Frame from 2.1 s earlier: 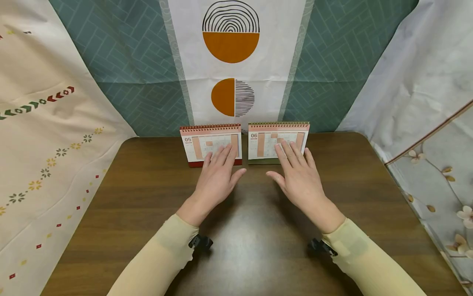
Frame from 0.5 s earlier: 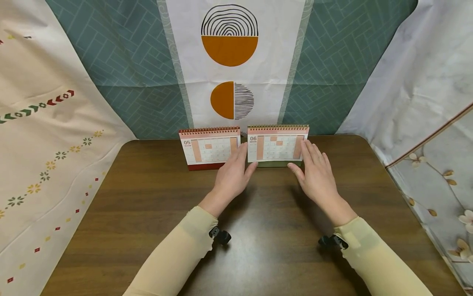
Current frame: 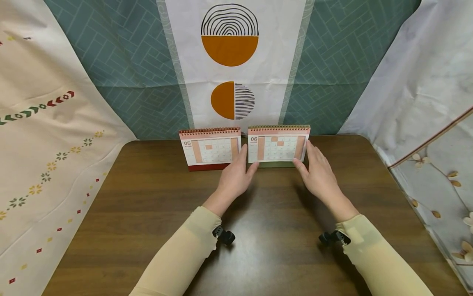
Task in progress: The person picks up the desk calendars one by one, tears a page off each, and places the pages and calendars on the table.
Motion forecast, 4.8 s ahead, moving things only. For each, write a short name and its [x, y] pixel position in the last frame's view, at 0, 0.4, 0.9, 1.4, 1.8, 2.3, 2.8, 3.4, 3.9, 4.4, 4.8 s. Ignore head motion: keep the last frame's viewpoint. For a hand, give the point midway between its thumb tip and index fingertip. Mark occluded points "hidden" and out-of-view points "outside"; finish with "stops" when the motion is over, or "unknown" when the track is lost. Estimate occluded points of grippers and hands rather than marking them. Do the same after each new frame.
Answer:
green-based desk calendar: [278, 146] [278, 146] [280, 149] [283, 154] [286, 157] [287, 157] [281, 159] stops
June (06) calendar page: [278, 145] [278, 145] [280, 148] [283, 150] [287, 152] [287, 151] [282, 152] stops
left hand: [250, 153] [250, 153] [252, 158] [253, 160] [256, 161] [256, 165] [252, 166] stops
right hand: [300, 150] [300, 149] [303, 151] [307, 154] [311, 156] [313, 155] [304, 159] [272, 169] [270, 172] stops

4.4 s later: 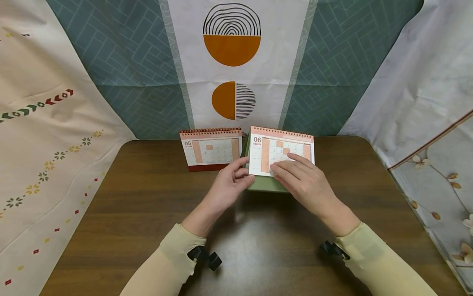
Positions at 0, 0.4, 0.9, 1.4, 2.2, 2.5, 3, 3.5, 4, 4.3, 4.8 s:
green-based desk calendar: [280, 160] [279, 160] [279, 160] [280, 160] [281, 160] [282, 160] [284, 160] [281, 163] [275, 167] stops
right hand: [271, 172] [271, 173] [263, 174] [263, 173] [274, 164] [275, 163] [269, 169] [265, 174] [267, 176] [267, 179] [285, 164]

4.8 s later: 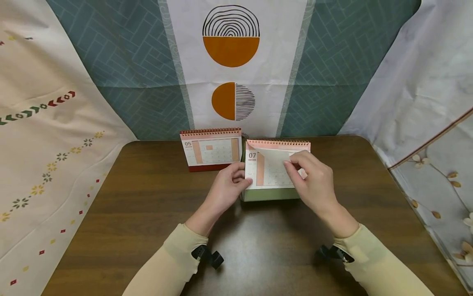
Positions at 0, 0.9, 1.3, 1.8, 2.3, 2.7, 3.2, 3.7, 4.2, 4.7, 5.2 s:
green-based desk calendar: [276, 169] [276, 171] [278, 174] [276, 177] [273, 178] [275, 180] [282, 180] [286, 180] [266, 181] [263, 177] [267, 177]
June (06) calendar page: [281, 158] [282, 149] [291, 148] [315, 144] [339, 134] [354, 133] [362, 134] [367, 135] [378, 145] [388, 155] [376, 169]
left hand: [250, 175] [252, 176] [254, 178] [250, 181] [247, 180] [247, 181] [253, 182] [256, 184] [240, 181] stops
right hand: [284, 163] [293, 146] [304, 138] [330, 123] [361, 113] [384, 114] [388, 117] [392, 118] unknown

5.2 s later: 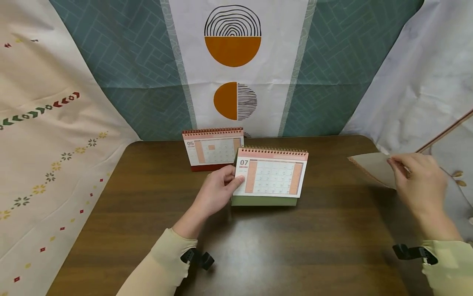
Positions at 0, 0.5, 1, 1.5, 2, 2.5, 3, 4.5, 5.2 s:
green-based desk calendar: [269, 177] [270, 176] [271, 175] [274, 175] [277, 174] [280, 175] [282, 176] [284, 161] [285, 160]
June (06) calendar page: [379, 168] [365, 176] [369, 184] [372, 184] [373, 187] stops
left hand: [241, 178] [243, 177] [245, 176] [246, 175] [249, 175] [252, 178] [250, 179] [251, 169] [254, 170]
right hand: [389, 159] [365, 185] [361, 203] [359, 204] [355, 201] [323, 177] [307, 176] [308, 164] [308, 169]

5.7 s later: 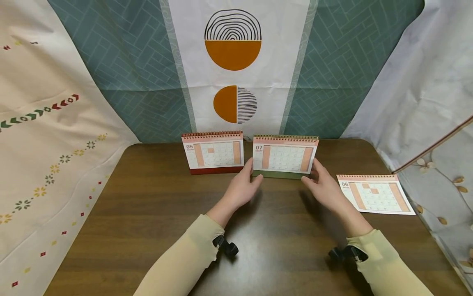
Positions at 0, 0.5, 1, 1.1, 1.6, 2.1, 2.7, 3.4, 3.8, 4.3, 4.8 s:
left hand: [254, 166] [256, 162] [256, 161] [256, 162] [255, 163] [251, 165] [232, 168] [209, 165] [198, 161] [186, 155] [182, 155]
right hand: [305, 165] [302, 157] [304, 156] [304, 156] [308, 158] [304, 161] [285, 163] [266, 167] [258, 167] [246, 165] [241, 163]

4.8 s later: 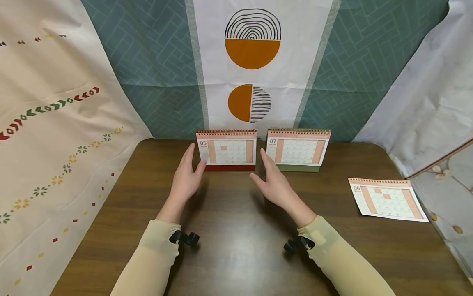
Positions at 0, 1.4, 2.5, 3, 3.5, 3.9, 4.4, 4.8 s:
red-based desk calendar: [228, 150] [227, 151] [224, 156] [227, 155] [232, 151] [243, 153] [251, 158] [254, 159]
left hand: [197, 151] [199, 158] [196, 159] [197, 157] [202, 153] [212, 155] [222, 159] [230, 164]
right hand: [254, 161] [251, 161] [249, 166] [253, 163] [262, 159] [273, 160] [281, 163] [284, 163]

